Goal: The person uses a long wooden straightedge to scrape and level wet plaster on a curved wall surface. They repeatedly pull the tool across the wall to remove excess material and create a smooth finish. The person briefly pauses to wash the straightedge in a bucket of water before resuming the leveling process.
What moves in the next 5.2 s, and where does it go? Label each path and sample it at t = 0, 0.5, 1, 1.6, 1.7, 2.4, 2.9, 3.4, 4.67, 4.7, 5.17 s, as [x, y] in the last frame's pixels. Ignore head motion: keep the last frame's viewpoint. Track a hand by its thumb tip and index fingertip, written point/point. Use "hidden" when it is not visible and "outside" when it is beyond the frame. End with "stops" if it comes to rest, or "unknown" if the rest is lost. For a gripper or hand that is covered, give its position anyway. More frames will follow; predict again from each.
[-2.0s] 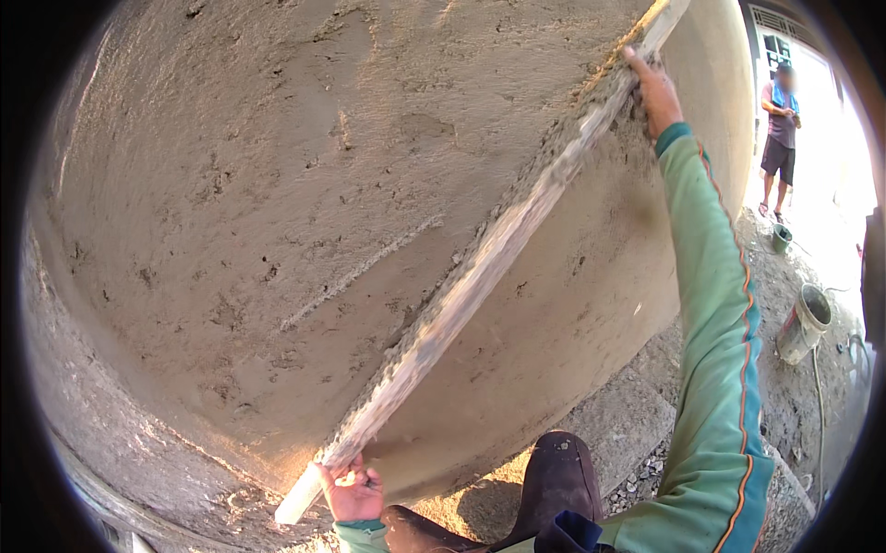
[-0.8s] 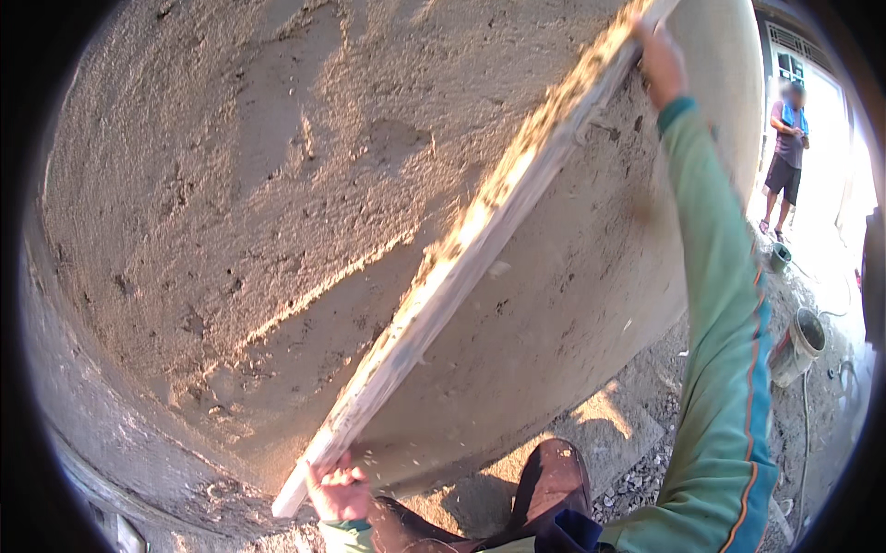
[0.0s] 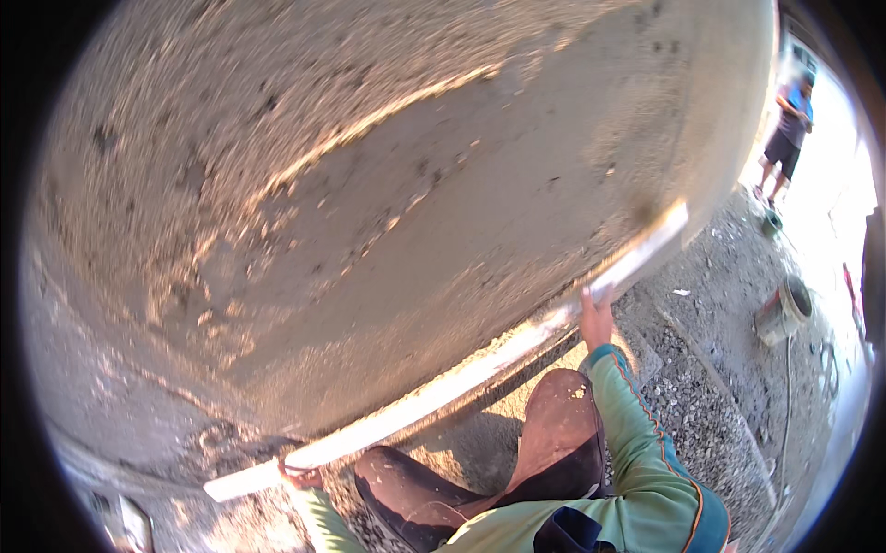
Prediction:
long wooden straightedge: [464, 376] [396, 422] [359, 390] [289, 361] [266, 356] [316, 354] [219, 302] [244, 315] [236, 310] [212, 297] [230, 305]
left hand: [272, 463]/[288, 455] [295, 460]/[292, 452] [276, 426]/[270, 421] [146, 403]/[159, 402] [97, 386]/[115, 391] [274, 386]/[209, 407] unknown
right hand: [588, 295]/[607, 286] [585, 327]/[579, 331] [604, 286]/[598, 297] [583, 265]/[576, 274] [563, 277]/[553, 287] [580, 297]/[571, 303] [543, 285]/[533, 291] [557, 290]/[550, 297] [553, 292]/[543, 302] [551, 289]/[540, 299] [543, 304]/[530, 308]

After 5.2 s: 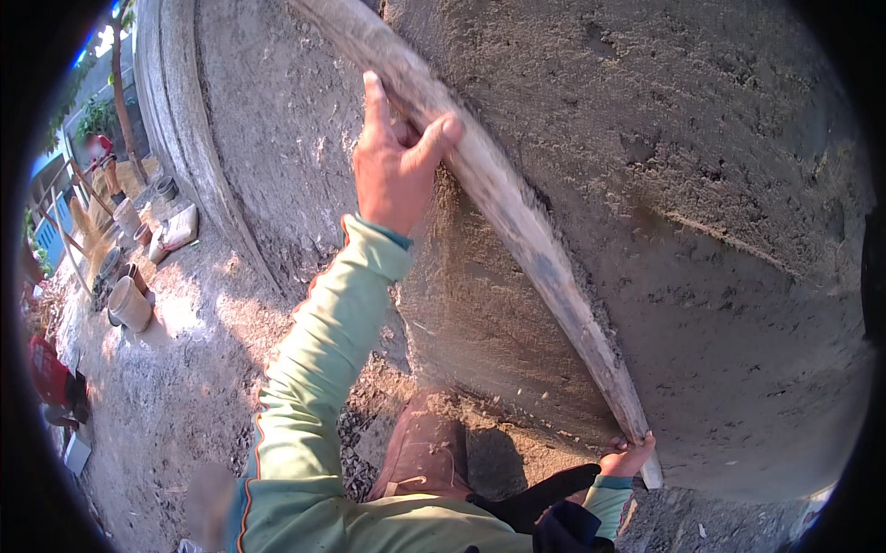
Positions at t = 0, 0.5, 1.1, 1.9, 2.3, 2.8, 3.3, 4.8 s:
long wooden straightedge: [515, 221] [570, 277] [555, 371] [642, 304] [598, 312] [571, 293] [566, 294] [600, 306]
left hand: [457, 102]/[371, 67] [438, 114]/[413, 96] [368, 272]/[350, 238] [444, 273]/[447, 276] [375, 237]/[389, 248] [374, 223]/[386, 238] [392, 219]/[403, 234] [422, 248]/[434, 262]
right hand: [654, 431]/[643, 426] [639, 426]/[629, 418] [644, 427]/[663, 445] [846, 345]/[845, 351] [780, 379]/[789, 396] [787, 368]/[797, 372] [799, 378]/[796, 380] [806, 379]/[809, 395]

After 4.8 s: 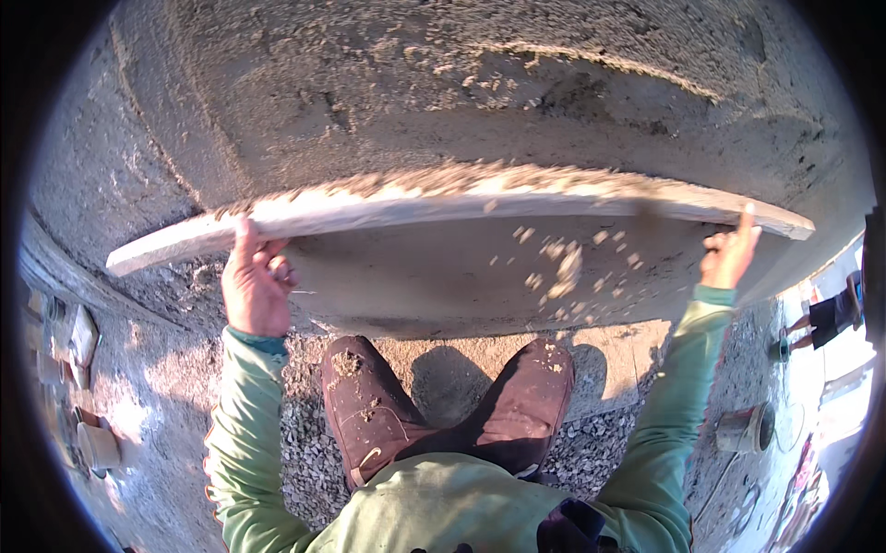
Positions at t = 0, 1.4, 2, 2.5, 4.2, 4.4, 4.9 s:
long wooden straightedge: [464, 194] [336, 294] [333, 346] [259, 358] [356, 222] [392, 240] [550, 193]
left hand: [240, 226]/[265, 230] [225, 247]/[238, 253] [171, 303]/[177, 466] [108, 355]/[187, 334] [53, 179]/[64, 193] [58, 181]/[67, 203] [128, 145]/[157, 176]
right hand: [747, 208]/[751, 221] [544, 534]/[550, 516] [572, 463]/[575, 440] [611, 407]/[577, 428] [337, 184]/[417, 234] [363, 194]/[445, 240] [670, 194]/[681, 234]

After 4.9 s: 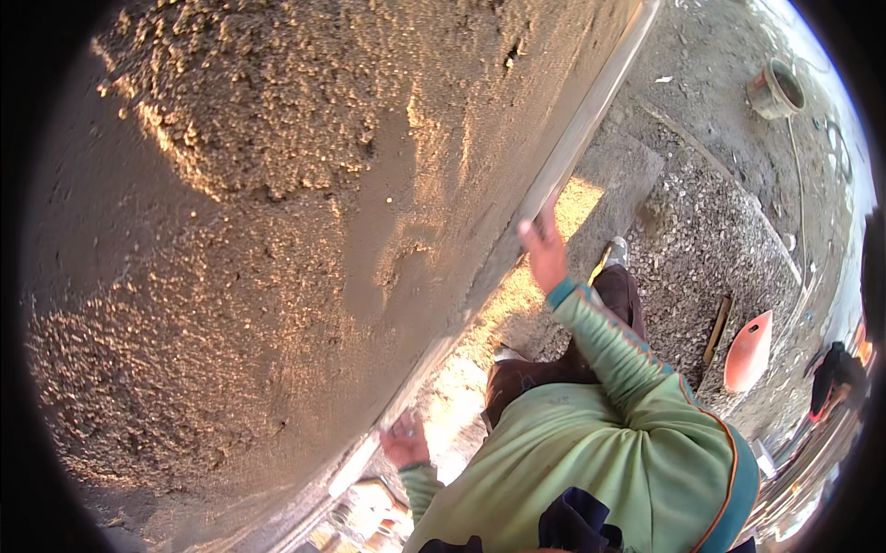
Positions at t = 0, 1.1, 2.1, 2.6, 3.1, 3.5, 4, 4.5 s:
long wooden straightedge: [485, 276] [458, 322] [470, 284] [469, 295] [523, 187] [468, 299] [478, 270] [541, 146]
left hand: [376, 429]/[388, 414] [339, 470]/[350, 462] [348, 450]/[363, 434] [358, 452]/[369, 441] [422, 361]/[442, 343] [362, 444]/[372, 433] [356, 447]/[372, 437] [399, 382]/[421, 363]
right hand: [524, 225]/[554, 194] [467, 313]/[500, 285] [488, 262]/[534, 221] [486, 274]/[526, 237] [602, 47]/[626, 32] [486, 275]/[522, 241] [481, 266]/[527, 221] [606, 43]/[633, 19]

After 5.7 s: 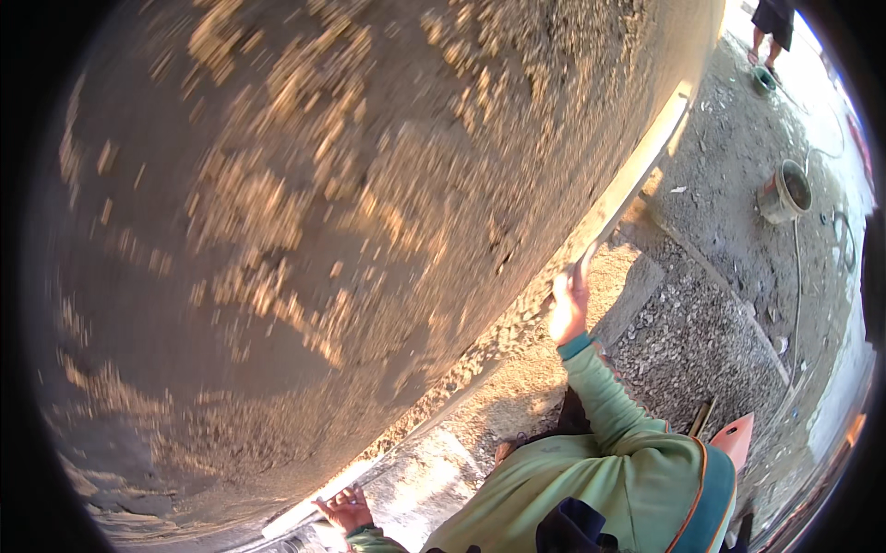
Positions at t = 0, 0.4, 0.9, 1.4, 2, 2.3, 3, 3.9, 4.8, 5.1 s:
long wooden straightedge: [515, 325] [543, 260] [464, 360] [471, 333] [445, 301] [436, 342] [451, 343] [421, 431] [526, 315] [473, 379]
left hand: [312, 499]/[331, 492] [353, 463]/[379, 447] [283, 514]/[302, 506] [308, 499]/[324, 489] [309, 493]/[330, 470] [300, 502]/[317, 492] [344, 471]/[375, 456] [292, 514]/[306, 512] [429, 411]/[450, 397] [367, 468]/[378, 461]
right hand: [558, 274]/[587, 241] [656, 114]/[673, 102] [471, 363]/[514, 332] [565, 230]/[590, 179] [542, 187]/[616, 122] [421, 394]/[478, 332] [669, 43]/[653, 68] [463, 398]/[476, 392] [648, 136]/[639, 137] [543, 311]/[543, 307]

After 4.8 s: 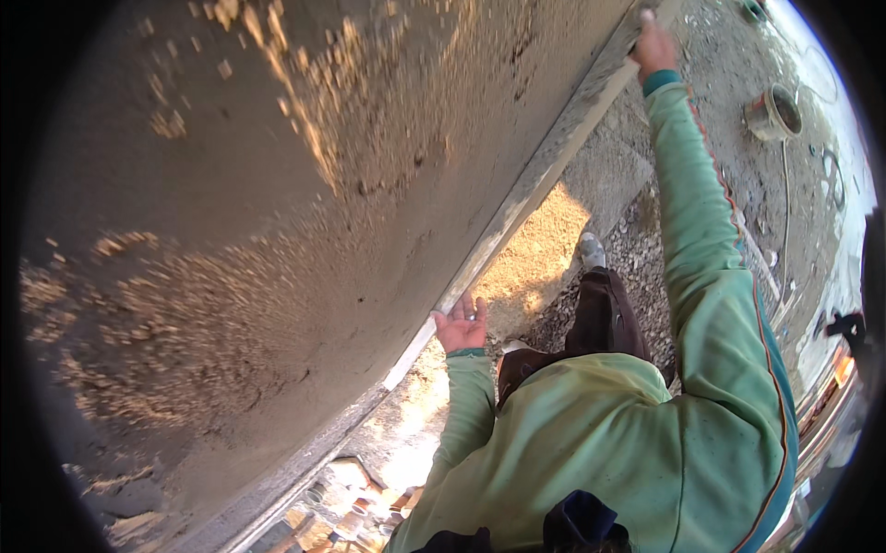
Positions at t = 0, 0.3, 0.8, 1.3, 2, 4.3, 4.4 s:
long wooden straightedge: [526, 194] [470, 277] [418, 347] [527, 176] [441, 206] hidden hidden
left hand: [429, 315]/[449, 297] [372, 392]/[382, 383] [296, 469]/[309, 467] [381, 366]/[400, 351] [329, 438]/[320, 429] unknown
right hand: [644, 18]/[632, 21] [536, 198]/[535, 196] [455, 308]/[449, 309] [604, 80]/[598, 77] [525, 126]/[584, 64] unknown

